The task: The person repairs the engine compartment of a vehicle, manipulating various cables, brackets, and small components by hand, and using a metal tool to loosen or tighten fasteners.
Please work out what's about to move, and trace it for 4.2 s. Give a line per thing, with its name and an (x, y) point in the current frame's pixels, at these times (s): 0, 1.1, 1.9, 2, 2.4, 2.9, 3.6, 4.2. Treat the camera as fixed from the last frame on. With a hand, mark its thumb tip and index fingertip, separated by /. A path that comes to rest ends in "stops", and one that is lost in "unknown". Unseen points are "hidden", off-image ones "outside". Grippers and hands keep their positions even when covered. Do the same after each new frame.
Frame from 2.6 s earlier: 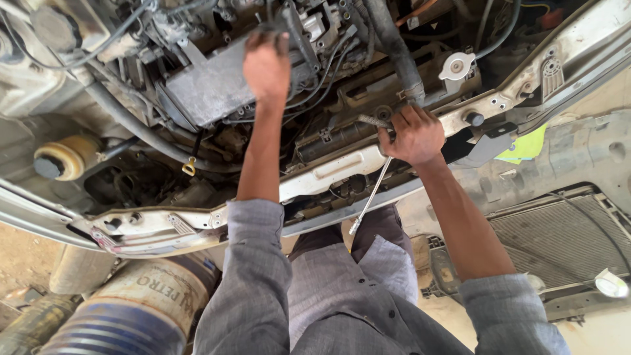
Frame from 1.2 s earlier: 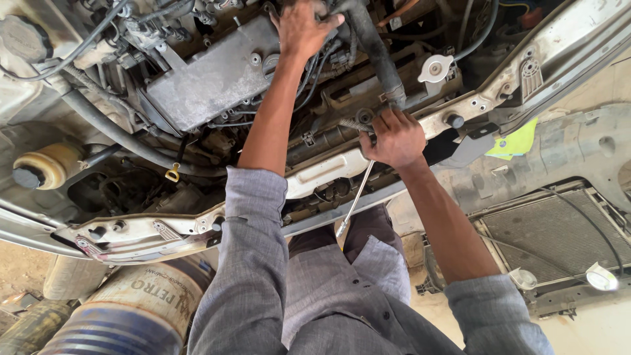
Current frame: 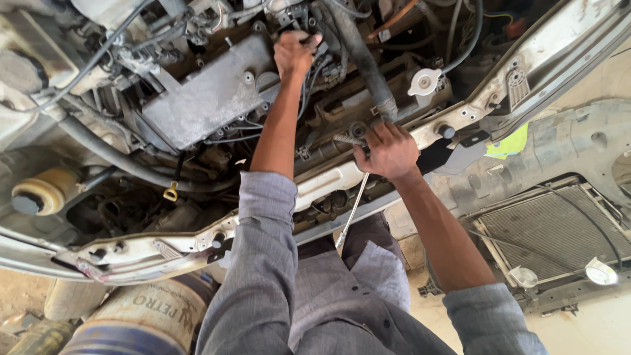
left hand: (318, 34)/(302, 35) (312, 25)/(294, 33) (298, 27)/(285, 9) (290, 24)/(281, 7) (294, 7)/(285, 5) (302, 13)/(293, 8) (308, 20)/(299, 14) (311, 29)/(304, 23)

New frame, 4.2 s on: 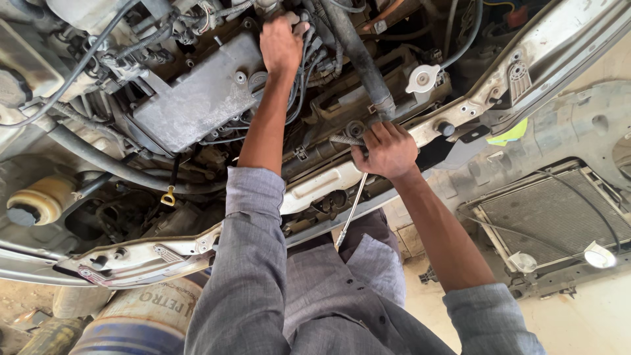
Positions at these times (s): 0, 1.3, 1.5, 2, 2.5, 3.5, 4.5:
left hand: (303, 23)/(295, 17) (296, 44)/(289, 29) (282, 62)/(286, 57) (292, 78)/(296, 58) (296, 77)/(300, 60) (287, 75)/(299, 58) (279, 99)/(278, 109)

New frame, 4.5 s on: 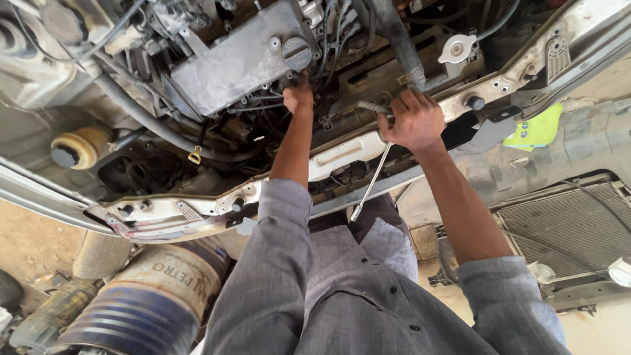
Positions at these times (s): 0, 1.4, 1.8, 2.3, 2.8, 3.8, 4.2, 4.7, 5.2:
black spark plug wire: (325, 71) (324, 81) (318, 86) (309, 82) (330, 85) (328, 77) (327, 69) (328, 69) (336, 69)
left hand: (307, 76)/(304, 86) (313, 88)/(307, 97) (307, 97)/(301, 94) (301, 97)/(295, 85) (314, 90)/(317, 93) (306, 76)/(305, 81) (300, 77)/(298, 72) (300, 70)/(294, 70) (318, 65)/(317, 79)

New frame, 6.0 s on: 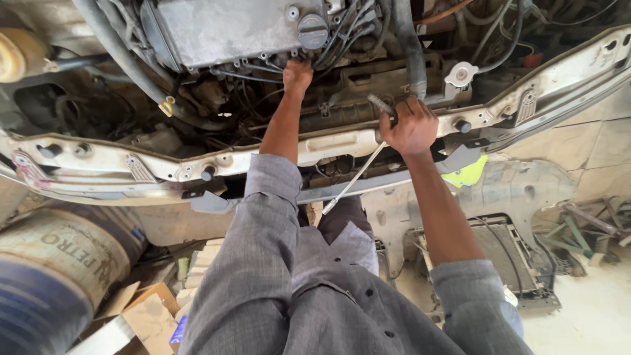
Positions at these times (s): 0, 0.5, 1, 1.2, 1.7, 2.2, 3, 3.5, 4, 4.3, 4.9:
metal T-handle socket wrench: (369, 163) (369, 162) (366, 162) (366, 162) (366, 158) (372, 170) hidden hidden (394, 240) (380, 219) (369, 223)
yellow-handled oil dipstick: (167, 106) (167, 106) (167, 106) (167, 106) (167, 106) (167, 106) (170, 97) (159, 116) (147, 137) (118, 163) (51, 234)
left hand: (312, 64)/(310, 61) (291, 95)/(280, 95) (272, 130)/(268, 135) (272, 131)/(267, 136) (273, 130)/(268, 133) (271, 125)/(263, 121) (181, 86)/(180, 89) (169, 77)/(189, 78) (132, 122)/(151, 133) (101, 150)/(124, 164) (30, 214)/(65, 228)
right hand: (386, 112)/(399, 113) (387, 110)/(397, 111) (387, 109)/(399, 110) (386, 107)/(399, 108) (379, 102)/(400, 104) (399, 134)/(414, 137) (389, 318)/(398, 326) (378, 263)/(390, 265) (387, 229)/(392, 231) (371, 232)/(374, 225) (360, 229)/(369, 226)

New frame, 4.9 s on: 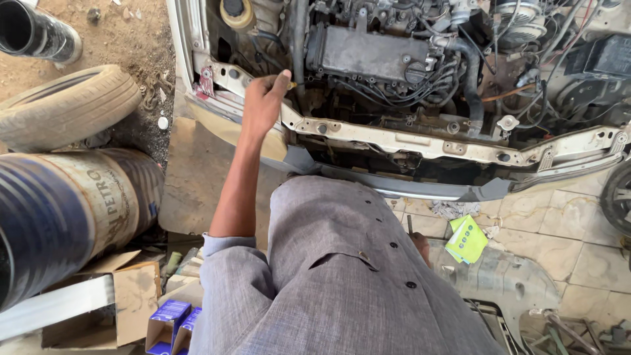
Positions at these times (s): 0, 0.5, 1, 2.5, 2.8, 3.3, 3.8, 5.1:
metal T-handle socket wrench: (410, 227) (409, 224) (407, 226) (408, 225) (408, 222) (408, 217) (414, 215) (406, 221)
yellow-handled oil dipstick: (293, 85) (311, 87) (298, 72) (283, 90) (252, 92) (188, 91) (281, 89) (288, 140)
left hand: (286, 70)/(279, 96) (299, 75)/(296, 98) (295, 54)/(288, 70) (290, 80)/(275, 94) (204, 78)/(195, 103) outside/(54, 112) (43, 81)/(61, 66) (108, 101)/(128, 100)
right hand: (403, 228)/(407, 232) (402, 227)/(408, 230) (402, 232)/(405, 234) (402, 226)/(405, 227) (400, 223)/(406, 228) (397, 218)/(405, 228) (404, 214)/(409, 221) (399, 228)/(393, 221)

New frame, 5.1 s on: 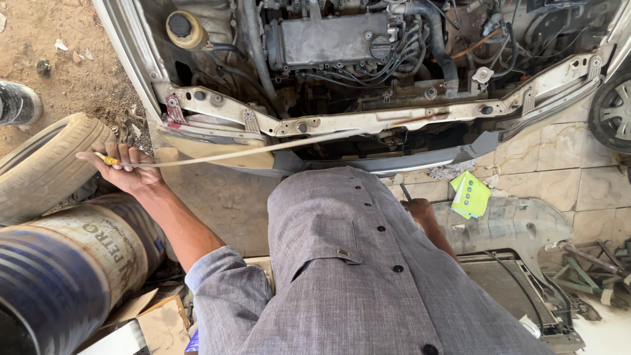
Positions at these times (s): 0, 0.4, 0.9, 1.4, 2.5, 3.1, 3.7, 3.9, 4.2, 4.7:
yellow-handled oil dipstick: (271, 148) (265, 126) (219, 106) (173, 128) (174, 128) (170, 134) (175, 135) (185, 130) (189, 129) (187, 122)
left hand: (80, 158)/(100, 152) (79, 158)/(100, 153) (49, 151)/(70, 141) (35, 156)/(65, 154) (47, 155)/(78, 157) (41, 161)/(73, 162) (48, 163)/(75, 159) (73, 146)/(99, 156) (109, 124)/(126, 149) (122, 108)/(130, 135)

